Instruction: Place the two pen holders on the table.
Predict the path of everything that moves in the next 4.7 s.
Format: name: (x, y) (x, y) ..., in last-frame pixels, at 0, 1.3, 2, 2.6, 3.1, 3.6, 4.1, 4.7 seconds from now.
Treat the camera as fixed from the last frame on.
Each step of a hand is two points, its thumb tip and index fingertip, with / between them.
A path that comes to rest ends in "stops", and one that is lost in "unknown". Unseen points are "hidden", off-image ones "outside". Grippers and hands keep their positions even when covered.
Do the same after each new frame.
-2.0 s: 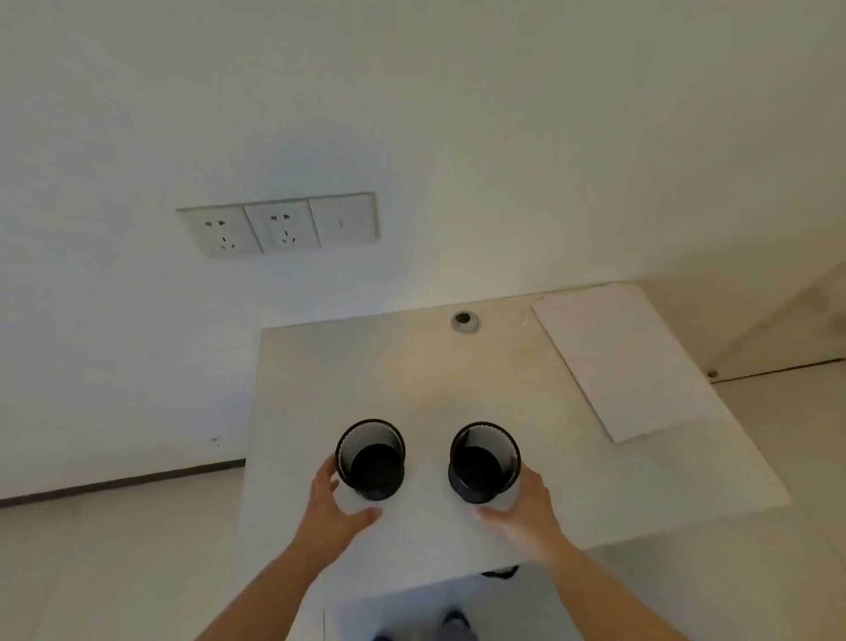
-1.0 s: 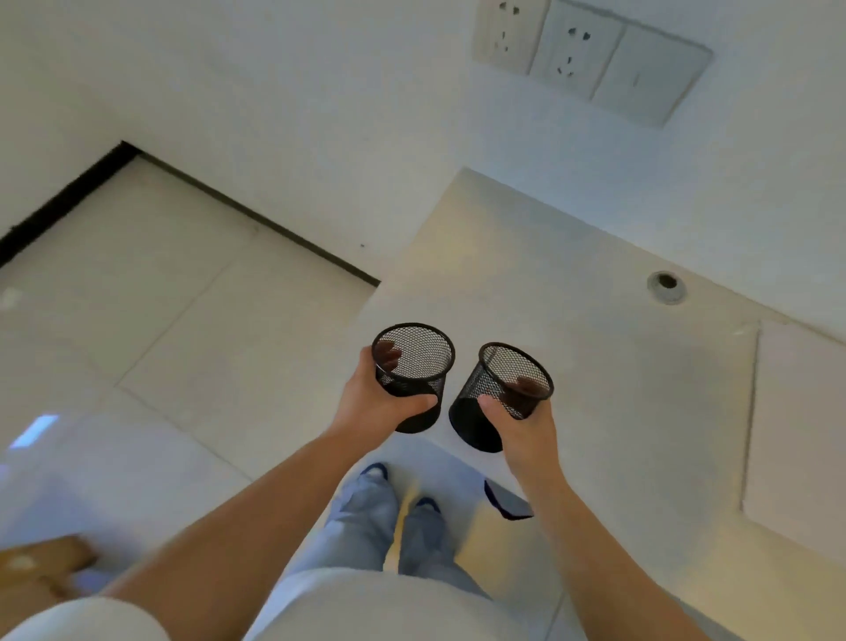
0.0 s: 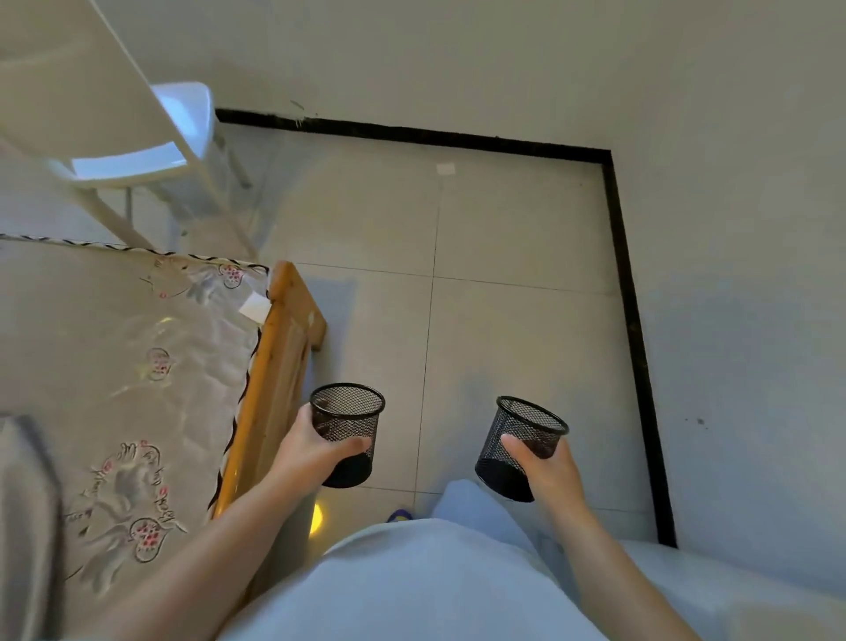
black mesh pen holder: (346, 432) (306, 79) outside outside outside outside outside outside
black mesh pen holder: (521, 447) (410, 91) outside outside outside outside outside outside
left hand: (369, 438)/(334, 405) (321, 77)/(295, 72) outside outside outside outside outside outside
right hand: (500, 438)/(515, 426) (395, 77)/(411, 83) outside outside outside outside outside outside

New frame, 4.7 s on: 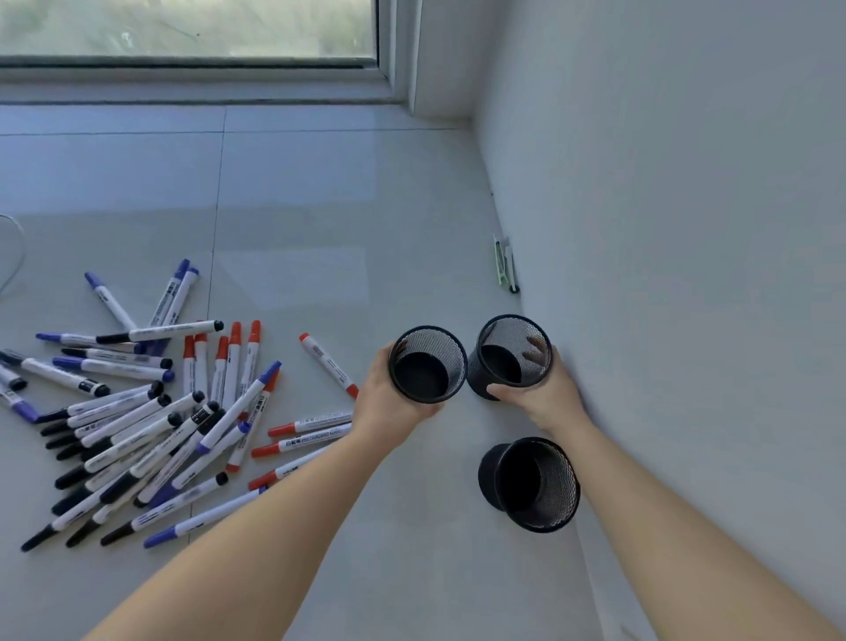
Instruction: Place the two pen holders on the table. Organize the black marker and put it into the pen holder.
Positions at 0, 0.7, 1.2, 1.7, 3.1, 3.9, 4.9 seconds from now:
black mesh pen holder: (426, 366) (444, 365) stops
bunch of black markers: (103, 412) (103, 412) (103, 412) (94, 416) outside outside outside
bunch of black markers: (122, 447) (122, 447) (122, 447) (116, 443) outside outside outside
left hand: (446, 400)/(407, 346) (289, 454)/(299, 435) outside (27, 429)/(45, 411) outside outside outside
right hand: (485, 389)/(518, 341) (415, 425)/(420, 381) (121, 534)/(126, 513) (98, 456)/(113, 433) outside outside (27, 431)/(52, 406)

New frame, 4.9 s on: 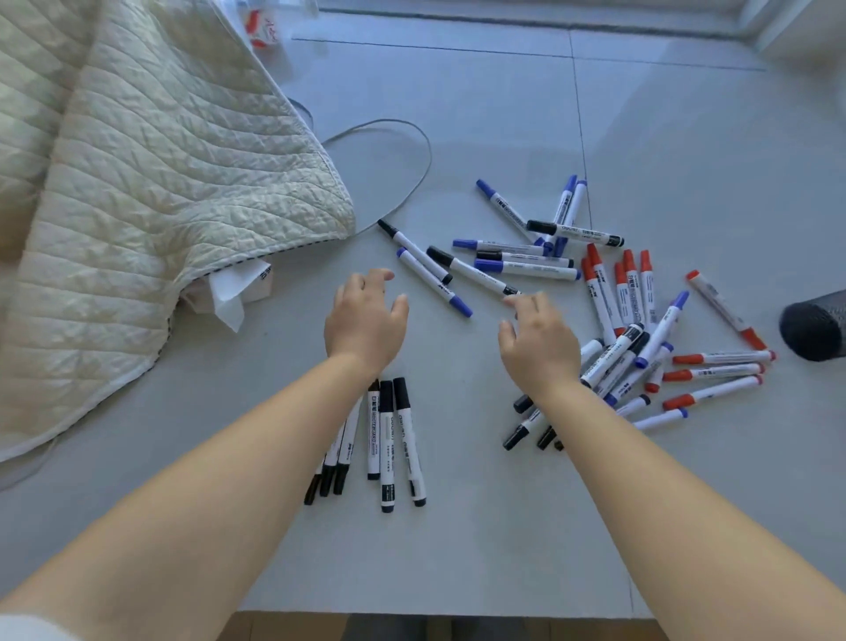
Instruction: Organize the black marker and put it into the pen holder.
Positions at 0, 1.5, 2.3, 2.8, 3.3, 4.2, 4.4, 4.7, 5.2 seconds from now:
bunch of black markers: (414, 251) (509, 249) (520, 349) (535, 359) (523, 345) (561, 336) (551, 337) (536, 342) (483, 355)
bunch of black markers: (472, 274) (577, 223) (637, 369) (598, 352) (612, 360) (661, 406) (643, 406) (640, 410) (569, 389)
left hand: (397, 292)/(387, 271) (515, 252)/(508, 237) (515, 370)/(511, 363) (541, 387)/(517, 379) (524, 372)/(512, 383) (562, 357)/(554, 358) (556, 362)/(547, 359) (549, 366)/(543, 367) (509, 380)/(501, 372)
right hand: (506, 317)/(507, 299) (591, 228)/(590, 227) (624, 385)/(615, 383) (583, 358)/(597, 377) (599, 375)/(601, 383) (634, 408)/(648, 417) (627, 426)/(645, 422) (611, 410)/(629, 415) (551, 390)/(556, 397)

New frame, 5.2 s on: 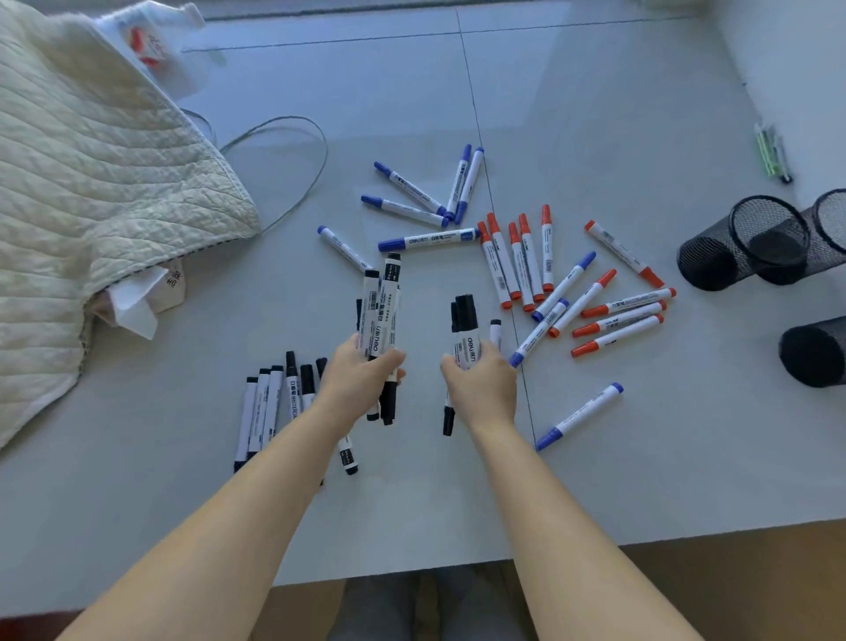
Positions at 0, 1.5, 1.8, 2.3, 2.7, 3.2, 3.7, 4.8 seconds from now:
bunch of black markers: (260, 416) (260, 416) (260, 416) (229, 418) (200, 435) (188, 436) (186, 433) (168, 425)
bunch of black markers: (379, 330) (247, 413) (249, 415) (244, 415) (209, 427) (195, 432) (196, 428) hidden
bunch of black markers: (464, 350) (350, 414) (350, 414) (340, 413) (307, 424) (297, 426) (294, 426) (327, 406)
black-capped white marker: (496, 337) (465, 352) (436, 361) (340, 399) (310, 412) (314, 402) (319, 399) (369, 387)
bunch of blue markers: (346, 251) (346, 251) (346, 251) (346, 251) (346, 251) (346, 251) (346, 251) (359, 277)
left hand: (402, 350)/(395, 343) (282, 424)/(224, 387) (285, 422)/(229, 385) (273, 417)/(227, 380) (247, 434)/(202, 396) (241, 444)/(184, 406) (232, 432)/(183, 395) (360, 271)/(358, 266)
right hand: (449, 354)/(458, 361) (473, 377)/(481, 341) (462, 383)/(457, 346) (350, 399)/(371, 365) (320, 424)/(343, 387) (315, 419)/(329, 379) (312, 421)/(324, 381) (434, 244)/(420, 238)

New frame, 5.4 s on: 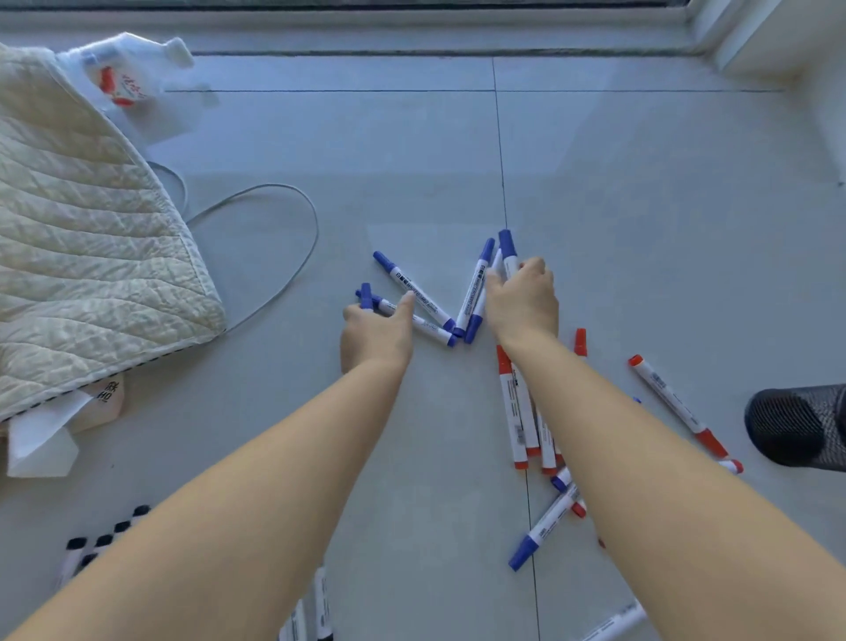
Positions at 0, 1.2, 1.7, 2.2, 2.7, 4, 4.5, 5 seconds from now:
bunch of blue markers: (368, 311) (482, 474) (545, 497) (500, 500) (415, 504) (408, 552) (399, 573) (397, 576)
bunch of blue markers: (509, 271) (729, 565) (656, 623) (675, 537) (604, 451) (481, 585) (452, 597) (448, 623)
left hand: (405, 292)/(375, 314) (488, 481)/(483, 477) (555, 523)/(523, 503) (501, 529)/(487, 529) (426, 535)/(423, 537) (420, 552)/(394, 499) (418, 567)/(411, 505) (419, 585)/(413, 515)
right hand: (497, 262)/(519, 274) (672, 523)/(684, 531) (618, 606)/(632, 631) (636, 517)/(639, 516) (584, 432)/(599, 430) (470, 568)/(507, 529) (460, 554)/(498, 510) (453, 587)/(492, 551)

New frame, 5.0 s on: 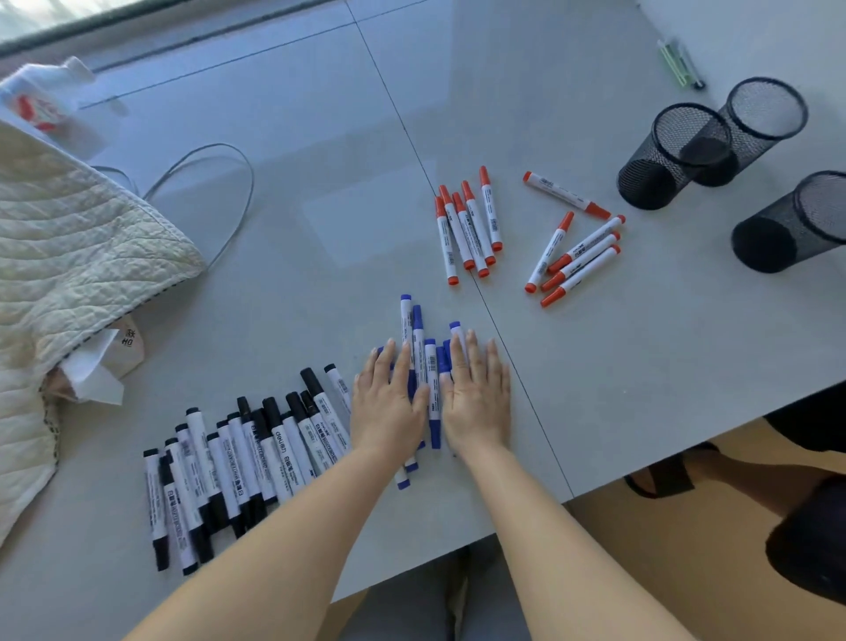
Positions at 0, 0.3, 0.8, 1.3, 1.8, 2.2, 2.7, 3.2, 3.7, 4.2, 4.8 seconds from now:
bunch of blue markers: (446, 377) (474, 390) stops
bunch of red markers: (467, 227) (467, 227) (467, 227) (464, 217) (474, 223) (464, 229) (465, 230) (472, 237) (508, 320) (528, 329) (540, 343)
bunch of red markers: (582, 260) (582, 260) (584, 258) (592, 236) (579, 245) (561, 245) (544, 199) (565, 224) (594, 316) (587, 322) (598, 336)
left hand: (422, 377)/(402, 337) (438, 351)/(411, 313) (467, 260)/(440, 239) (497, 221)/(447, 193) (490, 230)/(449, 197) (484, 233)/(441, 214) (485, 233)/(445, 213) (490, 242)/(457, 217) (531, 327)/(492, 291) (548, 334)/(513, 296) (560, 343)/(531, 307)
right hand: (447, 369)/(463, 329) (503, 358)/(517, 319) (584, 270)/(605, 275) (580, 255)/(608, 252) (581, 263)/(587, 255) (541, 244)/(549, 237) (519, 208)/(545, 185) (534, 234)/(540, 200) (561, 326)/(576, 288) (581, 328)/(585, 288) (588, 335)/(588, 296)

